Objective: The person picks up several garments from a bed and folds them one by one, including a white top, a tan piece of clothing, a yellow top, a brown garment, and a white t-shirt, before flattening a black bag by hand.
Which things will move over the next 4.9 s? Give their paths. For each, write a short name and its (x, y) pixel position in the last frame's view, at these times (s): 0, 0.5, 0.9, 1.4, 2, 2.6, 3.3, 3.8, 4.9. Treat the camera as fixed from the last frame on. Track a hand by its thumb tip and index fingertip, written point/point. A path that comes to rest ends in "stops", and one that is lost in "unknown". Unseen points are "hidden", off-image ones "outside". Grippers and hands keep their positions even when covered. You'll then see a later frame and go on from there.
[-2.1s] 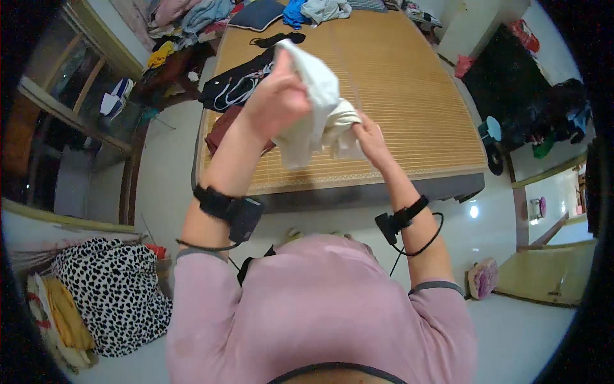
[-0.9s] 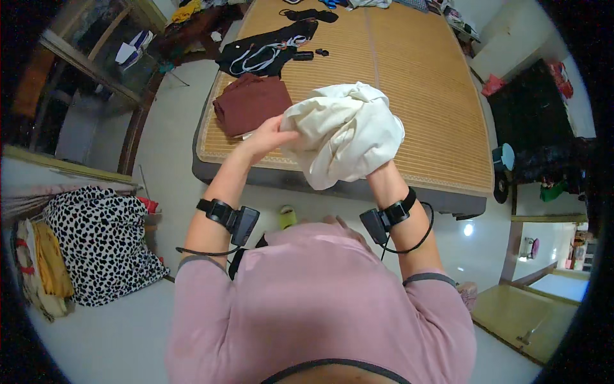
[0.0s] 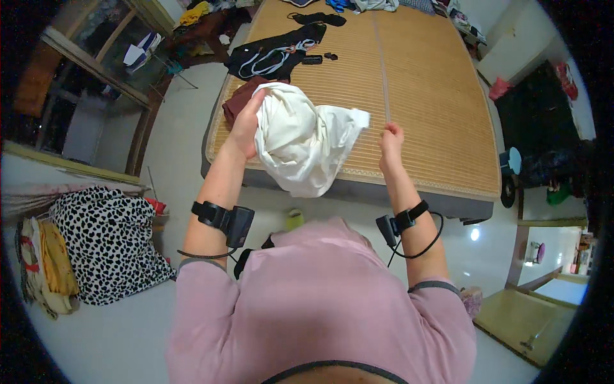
white t-shirt: (305, 137) (266, 134) (278, 130) (282, 128) (284, 120) (216, 119) (238, 141) (240, 177) (132, 221)
left hand: (264, 88)/(291, 92) (205, 79)/(236, 71) (236, 88)/(267, 81) (252, 101)/(262, 112) (269, 84)/(294, 95) (169, 103)/(179, 84) (163, 136)/(138, 112) (219, 153)/(225, 145) (115, 215)/(123, 219)
right hand: (381, 130)/(385, 123) (322, 167)/(322, 160) (289, 121)/(292, 117) (329, 73)/(323, 81) (262, 159)/(267, 157) (268, 184)/(252, 165) (246, 158)/(238, 120) (260, 185)/(250, 167) (139, 183)/(147, 176)

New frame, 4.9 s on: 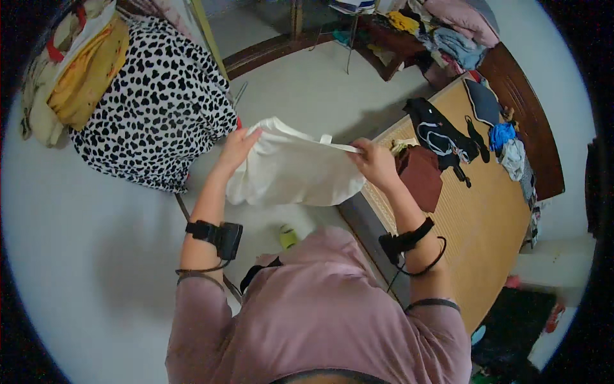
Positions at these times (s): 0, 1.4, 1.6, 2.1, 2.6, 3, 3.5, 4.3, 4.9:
white t-shirt: (293, 171) outside outside outside outside (371, 15) (364, 10) stops
left hand: (259, 130)/(259, 141) (318, 25)/(319, 21) (321, 9)/(324, 15) outside (364, 1)/outside (365, 14)/(367, 12) (405, 17)/(409, 18) (435, 78)/(437, 82) (430, 123)/(430, 124)
right hand: (348, 153)/(354, 152) outside outside (369, 11)/(365, 12) (391, 21)/(389, 22) (390, 23)/(388, 25) (397, 37)/(397, 39) (424, 105)/(422, 105) (436, 136)/(433, 136)

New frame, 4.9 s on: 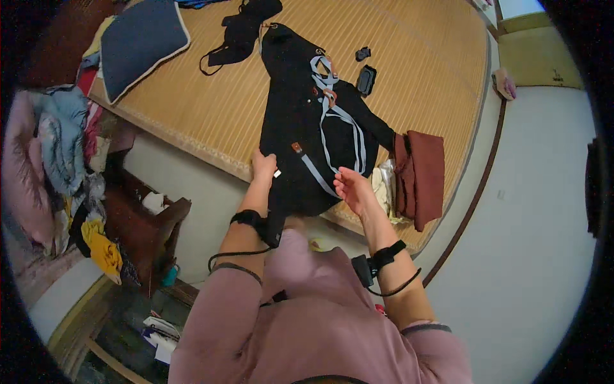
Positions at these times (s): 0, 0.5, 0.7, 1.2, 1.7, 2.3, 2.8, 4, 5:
black apron with grey straps: (312, 130) (312, 121) (278, 142) (279, 337) outside outside outside (441, 341) (512, 284)
left hand: (274, 156)/(264, 147) (293, 172)/(288, 166) (304, 224)/(302, 215) (204, 288)/(196, 270) outside/(163, 382) outside outside (364, 373)/(375, 369) (499, 247)/(503, 246)
right hand: (345, 170)/(339, 169) (310, 133)/(311, 132) (283, 148)/(281, 149) (310, 340)/(293, 337) outside outside outside/(288, 373) (485, 339)/(483, 336) (539, 307)/(542, 304)

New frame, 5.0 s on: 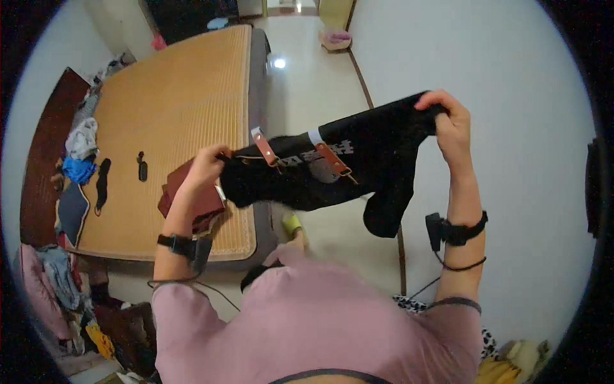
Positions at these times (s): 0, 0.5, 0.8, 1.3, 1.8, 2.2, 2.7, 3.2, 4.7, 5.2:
black apron with grey straps: (331, 163) (363, 122) (361, 120) (344, 123) (288, 157) (222, 191) (199, 217) (238, 222) (241, 214) (264, 201)
left hand: (219, 163)/(228, 156) (311, 167)/(312, 144) (325, 185)/(320, 145) (321, 171)/(289, 133) (197, 167)/(196, 164) (129, 222)/(124, 222) (160, 282)/(154, 279) (268, 289)/(256, 281) (212, 224)/(202, 217) (239, 212)/(225, 211)
right hand: (442, 116)/(427, 103) (428, 74)/(407, 61) (425, 76)/(405, 61) (403, 84)/(378, 65) (417, 96)/(399, 91) (327, 89)/(319, 72) (245, 110)/(237, 106) (312, 179)/(305, 178) (266, 230)/(270, 233) (302, 204)/(304, 203)

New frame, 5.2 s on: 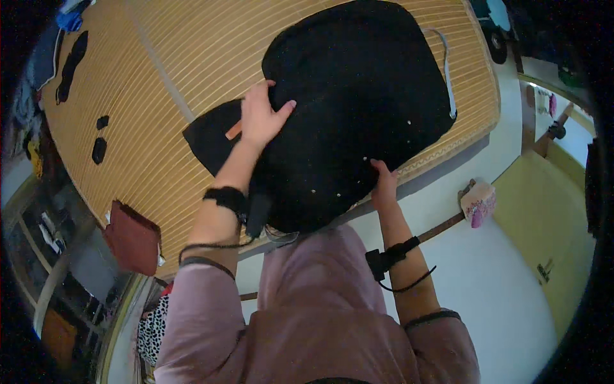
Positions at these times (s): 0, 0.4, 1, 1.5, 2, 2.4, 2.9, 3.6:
black apron with grey straps: (336, 115) (340, 107) outside (279, 93) (285, 150) (285, 146) (281, 144) (275, 142)
left hand: (291, 103)/(271, 83) (321, 117)/(326, 123) (163, 133)/(164, 59) (209, 147)/(214, 146) (206, 169)/(199, 165) (221, 168)/(220, 157) (172, 118)/(166, 108) (347, 131)/(321, 102)
right hand: (374, 162)/(375, 158) (346, 142)/(337, 139) (331, 114)/(342, 35) (352, 122)/(351, 121) (372, 133)/(379, 126) (355, 138)/(364, 118) (381, 89)/(389, 76) (351, 148)/(366, 130)

